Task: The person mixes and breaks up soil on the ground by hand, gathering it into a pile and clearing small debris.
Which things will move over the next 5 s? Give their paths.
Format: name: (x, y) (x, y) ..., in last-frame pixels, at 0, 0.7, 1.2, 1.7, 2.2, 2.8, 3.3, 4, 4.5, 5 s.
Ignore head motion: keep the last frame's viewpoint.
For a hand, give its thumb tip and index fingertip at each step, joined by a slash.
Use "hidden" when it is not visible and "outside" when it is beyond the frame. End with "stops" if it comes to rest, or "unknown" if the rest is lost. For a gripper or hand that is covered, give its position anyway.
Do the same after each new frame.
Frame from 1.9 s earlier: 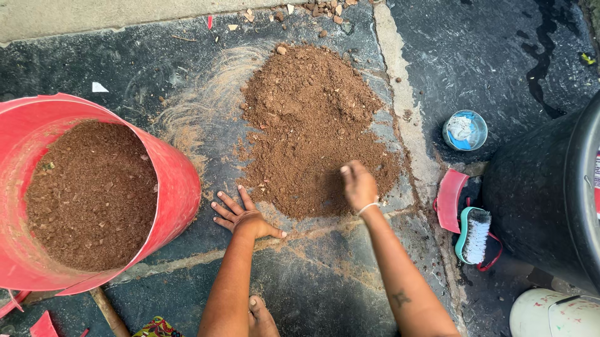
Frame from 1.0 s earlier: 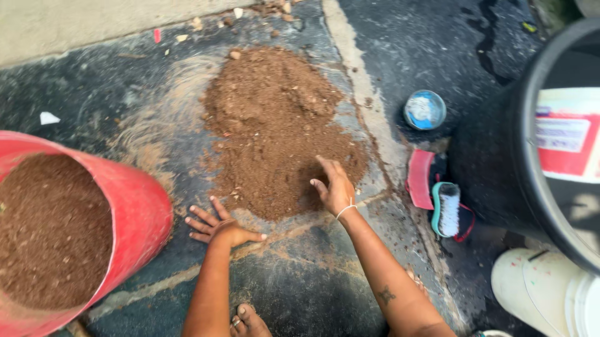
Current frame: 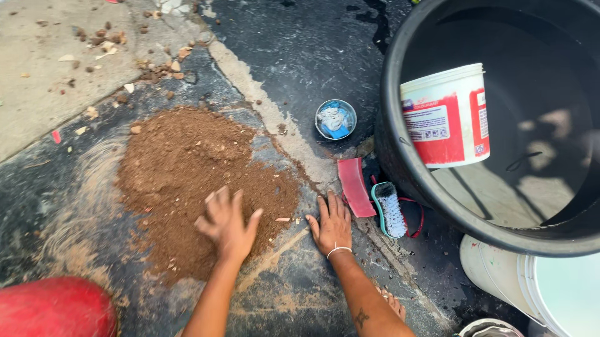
left hand: (258, 212)/(235, 192) (354, 188)/(359, 168) (348, 174)/(332, 144) (326, 169)/(303, 144) (294, 144)/(259, 130) (255, 108)/(257, 97) (277, 132)/(281, 123) (272, 115)/(242, 101) (318, 208)/(305, 177) (256, 140)/(245, 124)

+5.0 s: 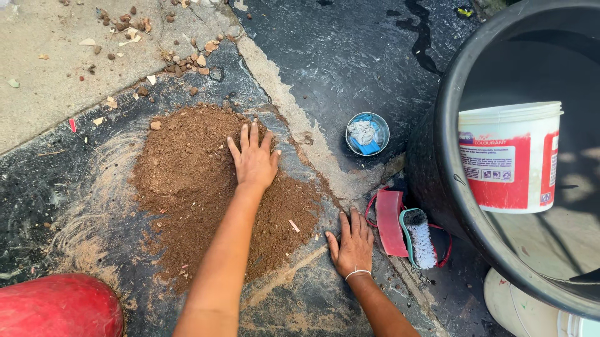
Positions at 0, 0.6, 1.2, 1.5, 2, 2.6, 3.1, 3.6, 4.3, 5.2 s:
pile of brown soil: (216, 192) (220, 189) (220, 188) (219, 188) (220, 185) (223, 187) (221, 189) (231, 182) (226, 198) (231, 192)
left hand: (277, 153)/(268, 136) (250, 207)/(255, 196) (248, 210)/(246, 195) (280, 206)/(282, 192) (262, 197)/(262, 197) (256, 198)/(256, 196) (284, 218)/(283, 210) (245, 237)/(202, 210) (236, 301)/(174, 263) (239, 302)/(179, 262)
right hand: (328, 233)/(344, 212) (328, 233)/(343, 212) (328, 233)/(344, 213) (328, 234)/(344, 213) (328, 233)/(344, 213) (329, 234)/(344, 213) (330, 234)/(346, 213) (332, 232)/(347, 214) (302, 227)/(308, 221) (315, 228)/(316, 225)

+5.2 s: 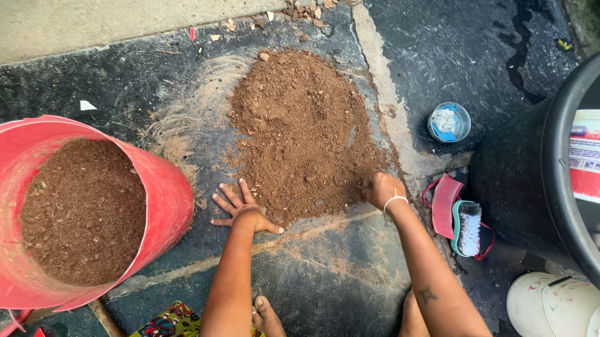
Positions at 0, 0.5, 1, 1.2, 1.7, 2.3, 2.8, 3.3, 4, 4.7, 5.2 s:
right hand: (365, 191)/(367, 189) (298, 155)/(308, 131) (303, 204)/(298, 184) (332, 177)/(329, 163) (334, 145)/(326, 144) (333, 159)/(332, 157) (334, 174)/(349, 157) (357, 158)/(372, 146) (347, 102)/(354, 85) (327, 144)/(328, 133) (338, 154)/(333, 148)

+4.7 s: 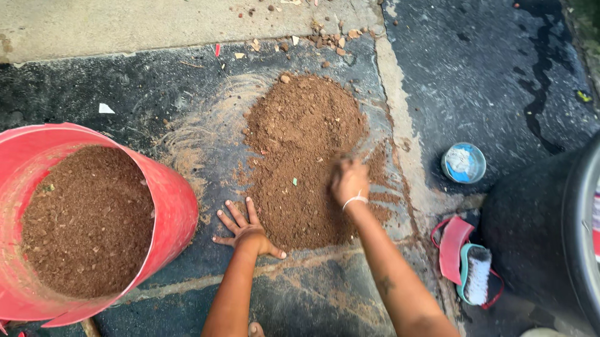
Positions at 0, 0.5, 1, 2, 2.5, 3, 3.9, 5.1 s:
right hand: (340, 173)/(342, 162) (351, 187)/(347, 180) (308, 195)/(311, 189) (328, 198)/(331, 190) (332, 215)/(329, 213) (348, 176)/(364, 163) (355, 188)/(349, 182) (373, 209)/(375, 187)

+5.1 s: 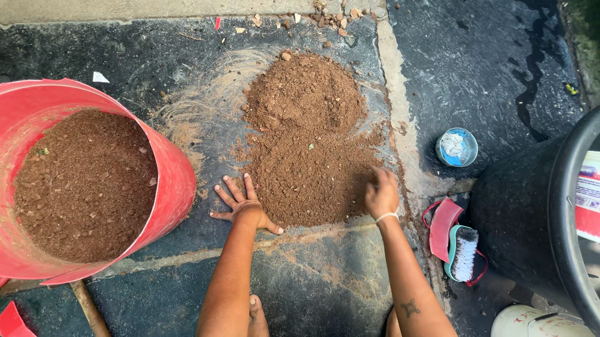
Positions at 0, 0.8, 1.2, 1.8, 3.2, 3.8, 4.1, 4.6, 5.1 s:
left hand: (283, 230)/(245, 174) (284, 231)/(244, 175) (281, 200)/(242, 166) (334, 200)/(328, 176) (265, 154)/(256, 143) (285, 174)/(273, 159) (278, 177)/(265, 157) (275, 164)/(278, 154) (274, 167)/(277, 170)
right hand: (369, 188)/(372, 166) (364, 175)/(388, 165) stops

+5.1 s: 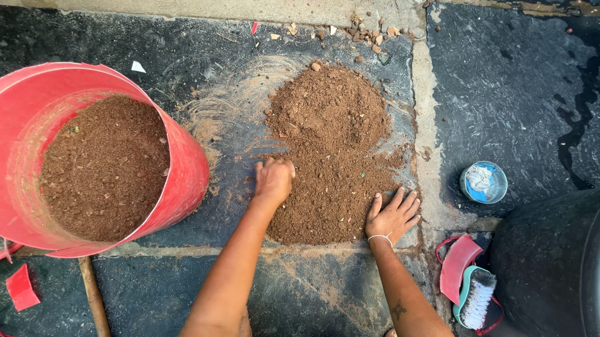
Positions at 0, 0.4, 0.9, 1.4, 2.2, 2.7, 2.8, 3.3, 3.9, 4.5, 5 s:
left hand: (287, 176)/(289, 179) (299, 115)/(290, 100) (359, 200)/(359, 177) (321, 169)/(328, 156) (311, 181)/(315, 180) (301, 177)/(302, 171) (303, 178)/(303, 173) (287, 174)/(291, 167) (303, 145)/(305, 142) (289, 98)/(280, 84) (337, 185)/(338, 170)

